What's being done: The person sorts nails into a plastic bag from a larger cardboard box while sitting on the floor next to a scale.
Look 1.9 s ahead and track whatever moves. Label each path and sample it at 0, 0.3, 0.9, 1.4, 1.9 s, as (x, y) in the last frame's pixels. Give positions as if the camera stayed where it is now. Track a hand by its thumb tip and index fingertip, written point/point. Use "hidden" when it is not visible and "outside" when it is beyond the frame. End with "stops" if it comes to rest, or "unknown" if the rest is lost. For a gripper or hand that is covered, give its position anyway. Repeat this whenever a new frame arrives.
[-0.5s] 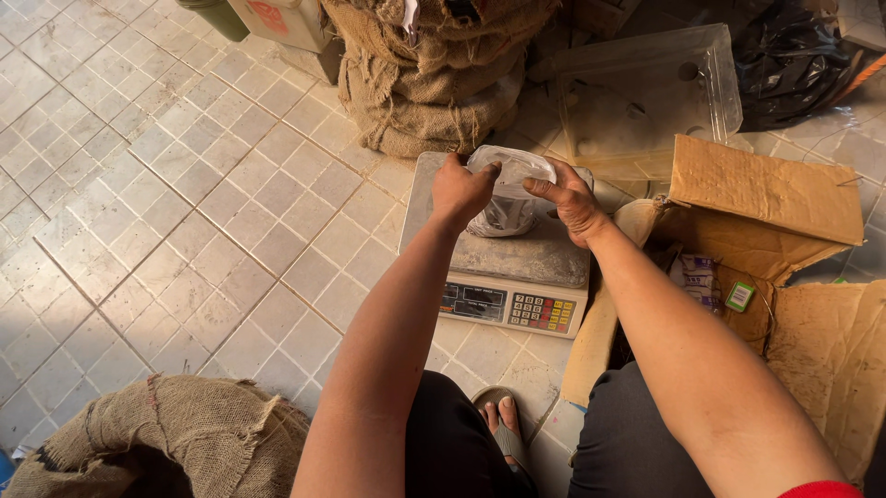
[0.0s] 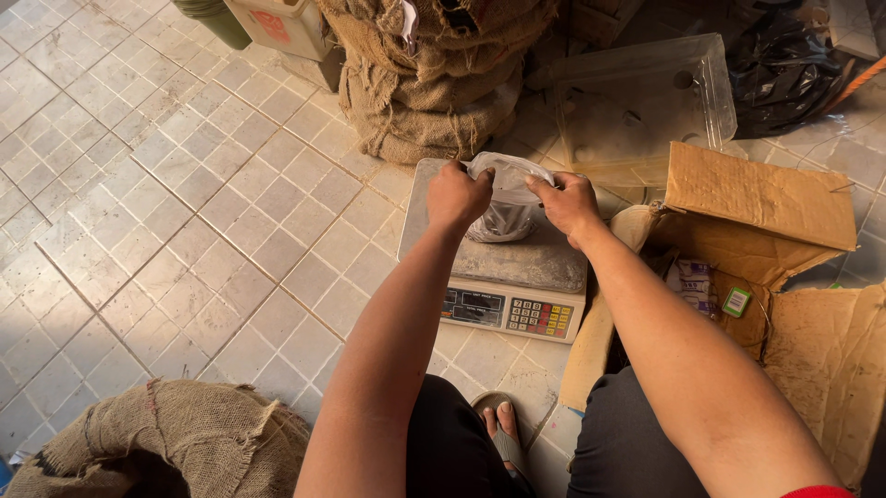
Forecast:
small clear plastic bag of nails: (505, 198) (517, 188) (737, 227) (740, 312) (725, 327)
left hand: (491, 181)/(472, 185) (491, 172)/(487, 178) (734, 203)/(714, 204) (713, 292)/(698, 290) (703, 315)/(688, 311)
right hand: (526, 183)/(538, 195) (547, 177)/(551, 195) (781, 219)/(773, 243) (770, 333)/(771, 357) (726, 402)/(726, 390)

